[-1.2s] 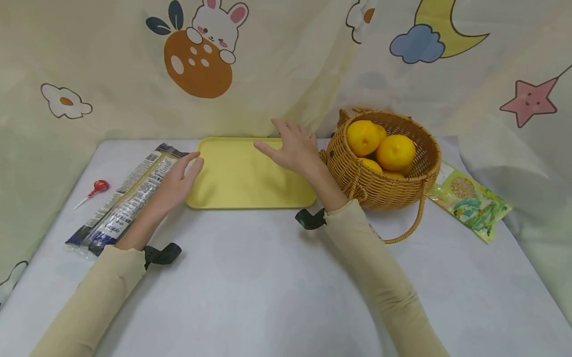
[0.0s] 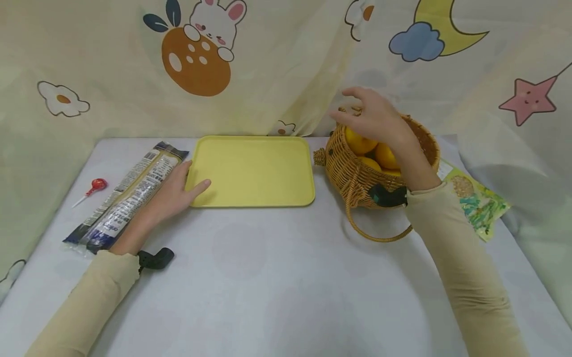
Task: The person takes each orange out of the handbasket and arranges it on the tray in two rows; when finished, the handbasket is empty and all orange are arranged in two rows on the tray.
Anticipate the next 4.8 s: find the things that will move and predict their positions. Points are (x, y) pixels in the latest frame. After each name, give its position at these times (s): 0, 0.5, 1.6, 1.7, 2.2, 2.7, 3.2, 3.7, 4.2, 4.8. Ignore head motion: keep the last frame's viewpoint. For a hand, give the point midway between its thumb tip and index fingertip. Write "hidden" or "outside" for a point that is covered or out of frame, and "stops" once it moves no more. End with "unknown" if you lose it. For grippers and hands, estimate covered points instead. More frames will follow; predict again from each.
orange: (360, 139) (360, 139) (360, 135) (360, 135) (359, 135) (362, 134) (365, 116) (343, 106) (274, 108) (222, 126)
left hand: (199, 169) (204, 180) (202, 187) stops
right hand: (339, 99) (358, 100) (358, 128) (357, 127) (356, 130) (359, 129) (365, 111) (341, 101) (267, 104) (215, 126)

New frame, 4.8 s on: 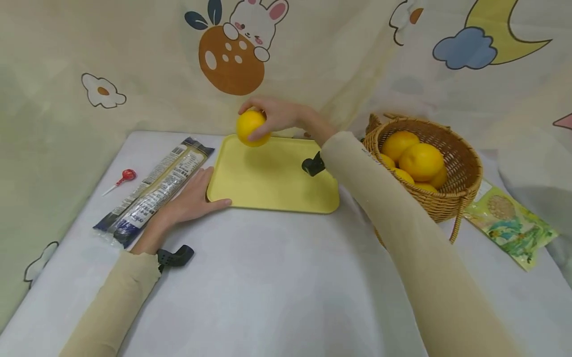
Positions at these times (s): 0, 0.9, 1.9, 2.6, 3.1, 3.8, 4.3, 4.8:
orange: (253, 127) (229, 138) (229, 139) (229, 136) (234, 137) stops
right hand: (245, 125) (223, 133) (219, 139) (219, 137) (249, 159) (392, 143) (408, 125) (409, 140)

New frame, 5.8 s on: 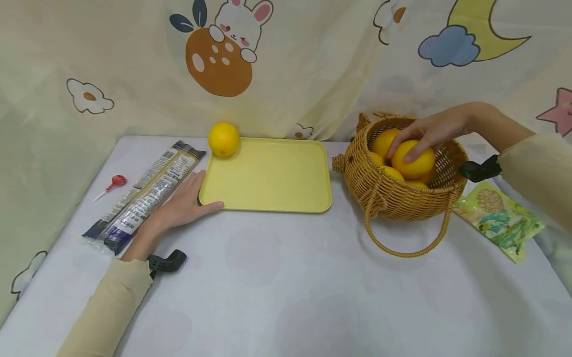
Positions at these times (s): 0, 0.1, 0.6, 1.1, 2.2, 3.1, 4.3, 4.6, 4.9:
orange: (413, 159) (413, 159) (415, 153) (362, 108) (254, 125) (252, 139) (250, 142) (250, 143) (256, 144)
right hand: (400, 159) (402, 158) (405, 146) (358, 100) (250, 119) (249, 135) (248, 139) (247, 139) (236, 125)

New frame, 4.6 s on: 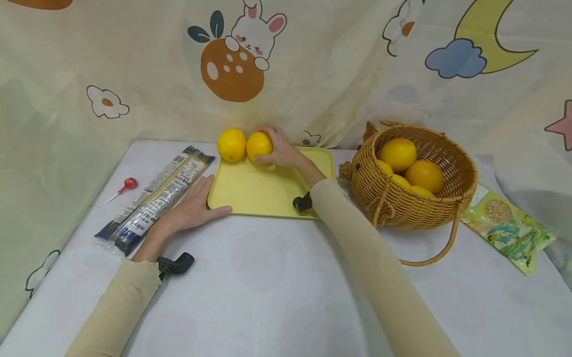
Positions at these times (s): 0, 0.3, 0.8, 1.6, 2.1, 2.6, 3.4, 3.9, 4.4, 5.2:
right hand: (257, 143) (249, 130) (331, 182) (405, 124) (401, 131) (393, 146) (393, 153) (392, 155) stops

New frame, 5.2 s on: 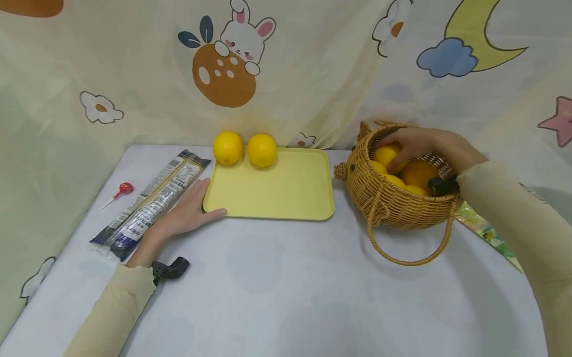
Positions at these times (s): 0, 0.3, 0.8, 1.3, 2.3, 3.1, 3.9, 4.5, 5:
orange: (389, 157) (389, 156) (390, 156) (402, 154) (308, 120) (292, 140) (280, 133) (285, 128) (291, 136)
right hand: (383, 158) (383, 157) (383, 156) (398, 148) (303, 110) (284, 133) (275, 121) (288, 108) (292, 116)

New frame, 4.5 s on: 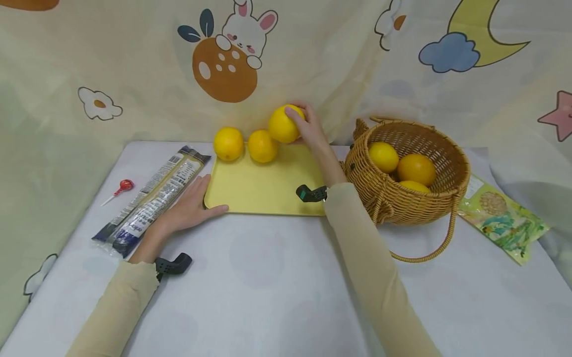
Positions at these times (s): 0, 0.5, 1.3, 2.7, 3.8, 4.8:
orange: (287, 124) (293, 133) (288, 146) stops
right hand: (289, 104) (293, 112) (284, 136) (290, 128) (289, 123) (287, 115)

